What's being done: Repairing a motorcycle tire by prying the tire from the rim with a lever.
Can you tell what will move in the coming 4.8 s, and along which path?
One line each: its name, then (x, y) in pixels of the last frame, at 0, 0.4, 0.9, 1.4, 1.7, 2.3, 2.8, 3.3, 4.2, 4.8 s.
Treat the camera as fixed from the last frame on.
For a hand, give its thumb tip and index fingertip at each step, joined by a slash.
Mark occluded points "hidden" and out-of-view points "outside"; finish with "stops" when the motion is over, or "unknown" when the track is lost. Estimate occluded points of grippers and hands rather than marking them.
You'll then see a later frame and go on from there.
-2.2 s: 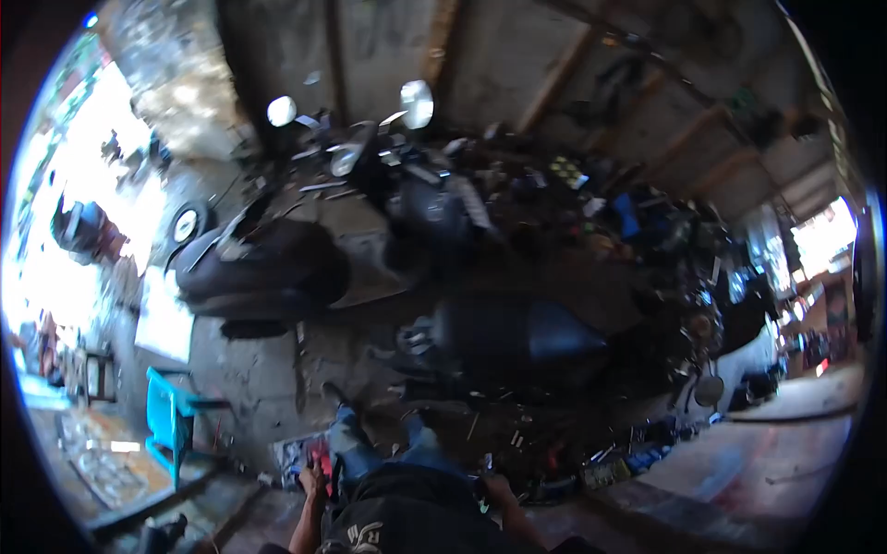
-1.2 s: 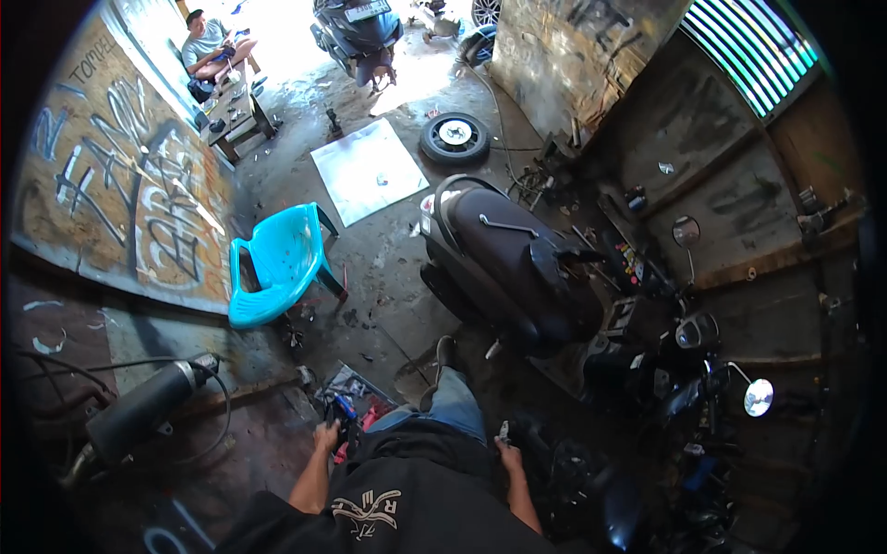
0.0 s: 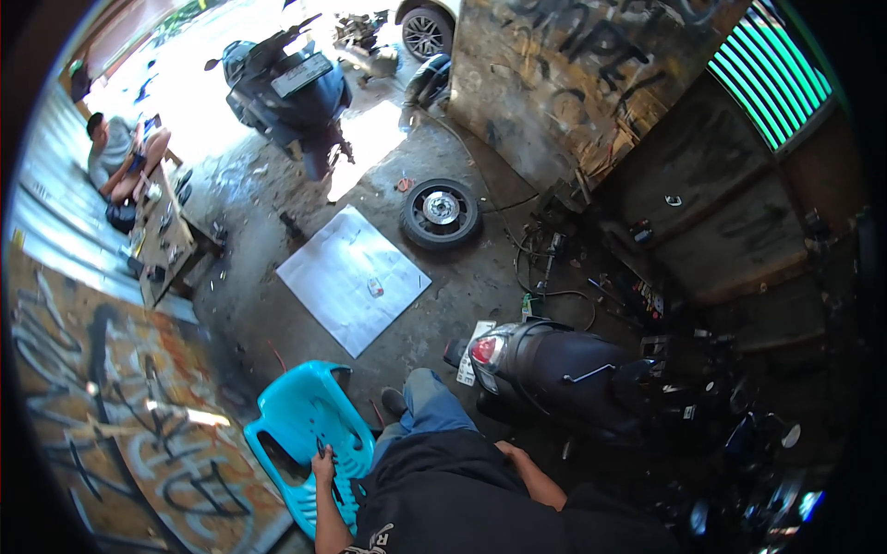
large white sheet: (353, 280) (353, 280) (353, 280) (353, 280) (353, 280) (352, 275) (367, 267) stops
small white and red packet: (376, 288) (376, 288) (376, 288) (376, 288) (376, 288) (376, 288) (376, 288) (384, 279) (435, 280) (435, 280)
dark-handled combination pliers: (531, 401) (497, 349) (454, 283) (438, 290) (439, 289) (446, 283) stops
long dark metal pliers: (322, 449) (310, 427) (306, 400) (325, 330) (320, 320) (308, 330) (311, 301) (325, 302) (339, 305) (339, 302)
left hand: (328, 443)/(333, 456) (314, 418)/(318, 431) (312, 397)/(315, 403) (328, 324)/(327, 334) (324, 317)/(322, 326) (312, 322)/(300, 335) (320, 297)/(308, 302) (331, 303)/(321, 305) (350, 308)/(336, 307) (352, 306)/(338, 307)
right hand: (480, 445)/(487, 452) (454, 429)/(458, 433) (458, 306)/(465, 321) (446, 307)/(458, 305) (445, 303)/(455, 297) (408, 272)/(416, 263) (427, 264)/(433, 258) (379, 291)/(381, 275) (446, 236)/(451, 228) (444, 191)/(452, 189)

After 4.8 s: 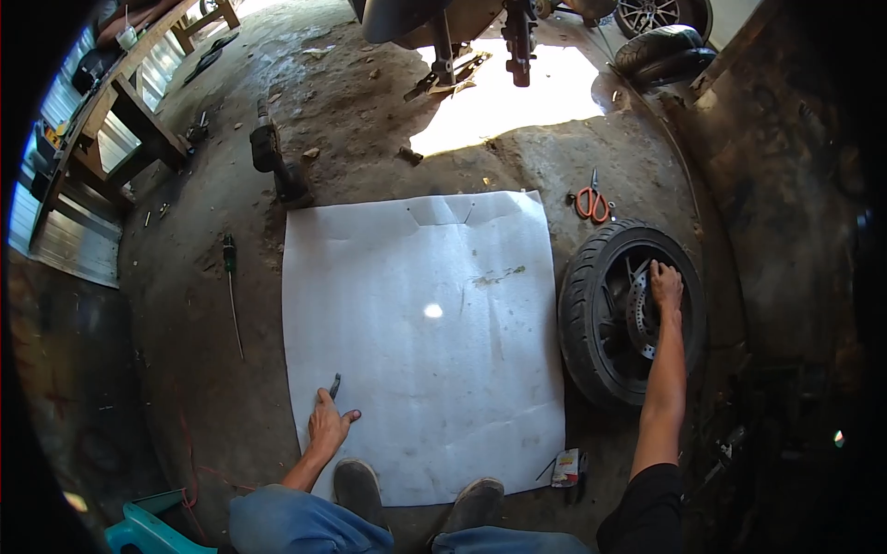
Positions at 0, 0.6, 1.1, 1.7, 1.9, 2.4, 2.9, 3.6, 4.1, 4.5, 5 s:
motorcycle wheel with tire and brake disc: (632, 313) (627, 319) (513, 365) (461, 371) (464, 363) (461, 368) (420, 353) stops
long dark metal pliers: (333, 391) (331, 403) (333, 394) (323, 404) (337, 407) (327, 407) (278, 318) (447, 440) (565, 450) (584, 448) (580, 456)
small thin metal valve tool: hidden hidden hidden hidden hidden hidden hidden hidden (411, 424) (333, 375) (352, 305)
left hand: (356, 414)/(326, 400) (356, 415)/(329, 402) (362, 400)/(334, 386) (336, 391)/(331, 402) (350, 392)/(349, 407) (340, 388)/(335, 403) (298, 320)/(298, 324) (455, 450)/(459, 431) (410, 435)/(416, 412) (334, 378)/(342, 371) (347, 305)/(348, 315)
right hand: (652, 263)/(660, 264) (667, 258)/(664, 279) (490, 341)/(500, 360) (565, 333)/(566, 323) (555, 353)/(555, 349) (520, 344)/(510, 353) (478, 370)/(456, 376) (434, 470)/(441, 448) (556, 456)/(568, 450) (561, 421)/(574, 411) (539, 365)/(514, 369)

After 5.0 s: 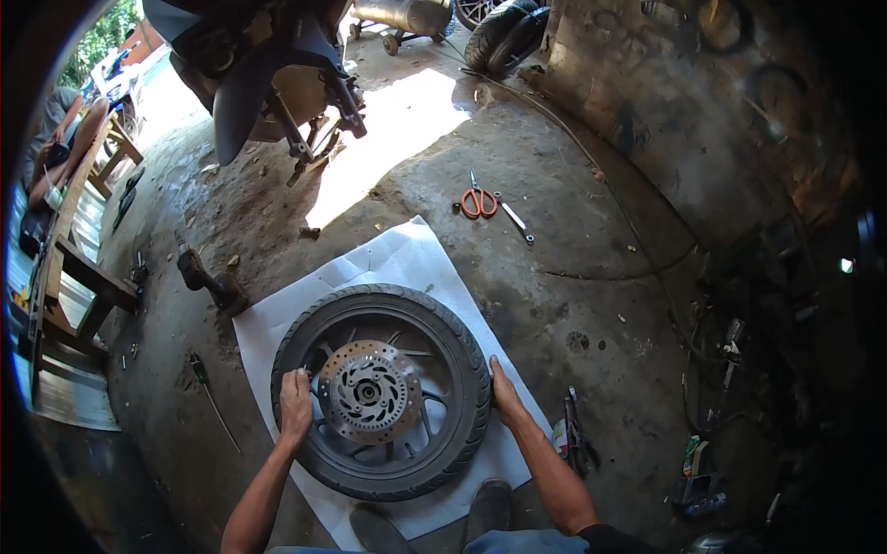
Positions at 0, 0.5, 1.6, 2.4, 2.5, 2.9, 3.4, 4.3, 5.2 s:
motorcycle wheel with tire and brake disc: (380, 392) (379, 402) (408, 364) (362, 399) stops
small thin metal valve tool: (304, 371) (319, 365) hidden hidden hidden (368, 437) (384, 440) hidden (389, 434)
left hand: (298, 372)/(305, 382) (309, 366)/(321, 383) (259, 284)/(300, 278) (252, 444)/(263, 434) (252, 447)/(259, 440) (364, 440)/(366, 443) (392, 446)/(385, 440) (397, 448)/(389, 438) (387, 430)/(390, 436)
right hand: (490, 361)/(474, 375) (483, 391)/(480, 396) (503, 433)/(511, 352) (440, 401)/(477, 377) (437, 403)/(473, 378) (442, 405)/(474, 380) (376, 414)/(368, 399) (371, 410)/(351, 397) (409, 417)/(405, 405)

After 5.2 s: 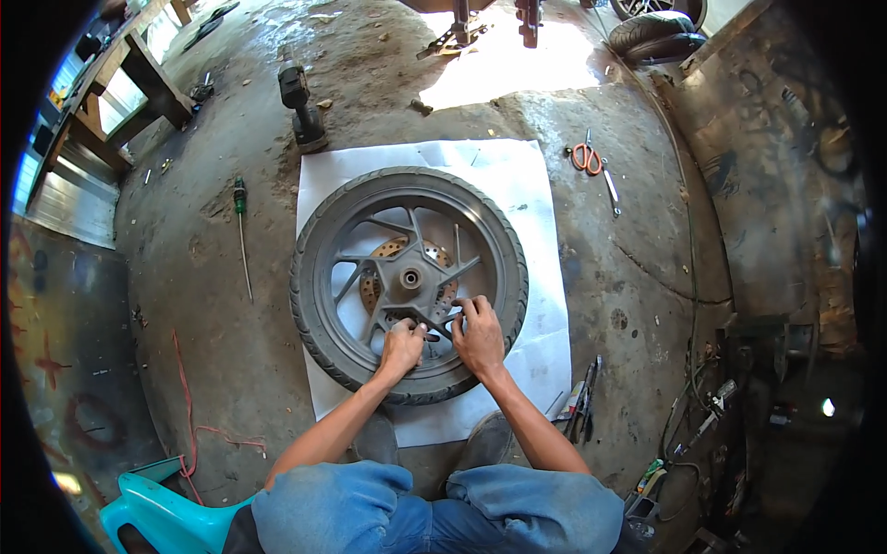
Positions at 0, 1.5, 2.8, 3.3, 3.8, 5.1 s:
small thin metal valve tool: (423, 330) (416, 330) (420, 330) (421, 330) hidden (386, 310)
right hand: (458, 319)/(460, 305) (429, 346)/(432, 340) (427, 345)/(430, 334) (425, 345)/(429, 336) (428, 344)/(431, 335) (431, 307)/(425, 275)

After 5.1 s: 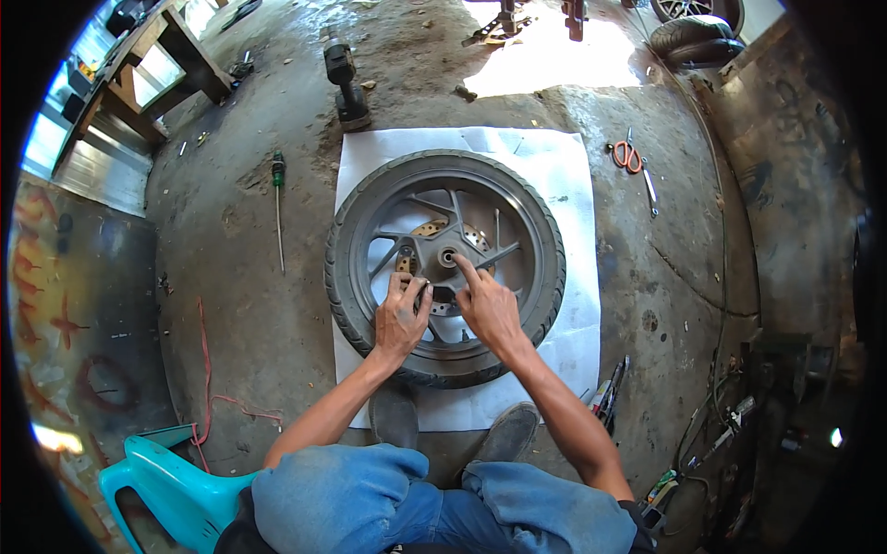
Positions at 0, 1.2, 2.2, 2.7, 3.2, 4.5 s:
dark-handled combination pliers: (610, 420) (610, 420) (610, 420) (610, 420) (610, 420) (665, 378)
long dark metal pliers: (614, 385) (614, 385) (614, 385) (621, 378) (597, 395) (597, 395)
small thin metal valve tool: (421, 291) (460, 315) (452, 324) (455, 321) stops
small black valve cap: hidden hidden (601, 343) (574, 340) stops
left hand: (431, 290)/(425, 283) (460, 313)/(458, 313) (458, 312)/(448, 315) (456, 316)/(453, 317) (460, 316)/(459, 315) (465, 320)/(458, 317)
right hand: (466, 291)/(463, 259) (632, 360)/(631, 354) (598, 340)/(601, 337) (605, 387)/(619, 380) (591, 433)/(623, 421) (673, 392)/(652, 385)

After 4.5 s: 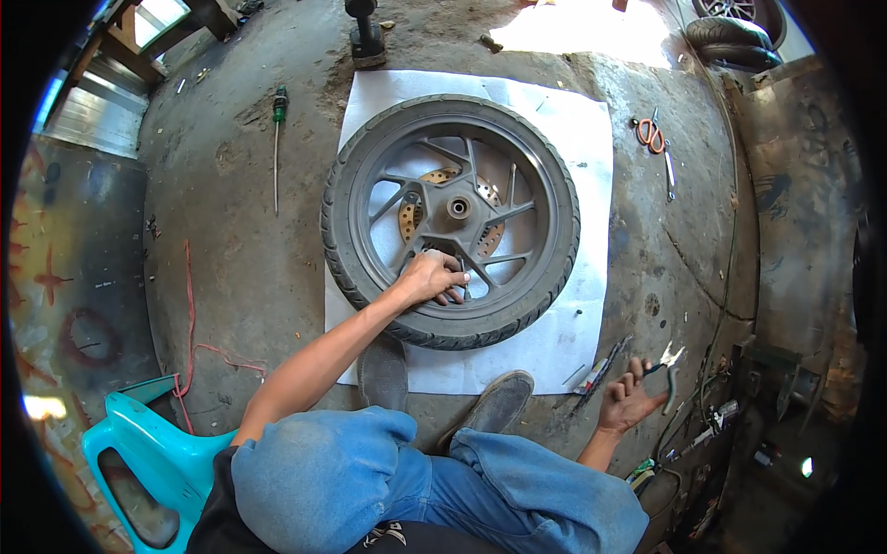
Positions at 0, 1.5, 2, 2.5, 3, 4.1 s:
dark-handled combination pliers: (665, 368) hidden (463, 273) (488, 272) (496, 270) (460, 266)
right hand: (670, 384)/(651, 372) (481, 286)/(486, 279) (485, 284)/(491, 278) (507, 288)/(510, 282) (464, 286)/(473, 282) (473, 288)/(479, 283)

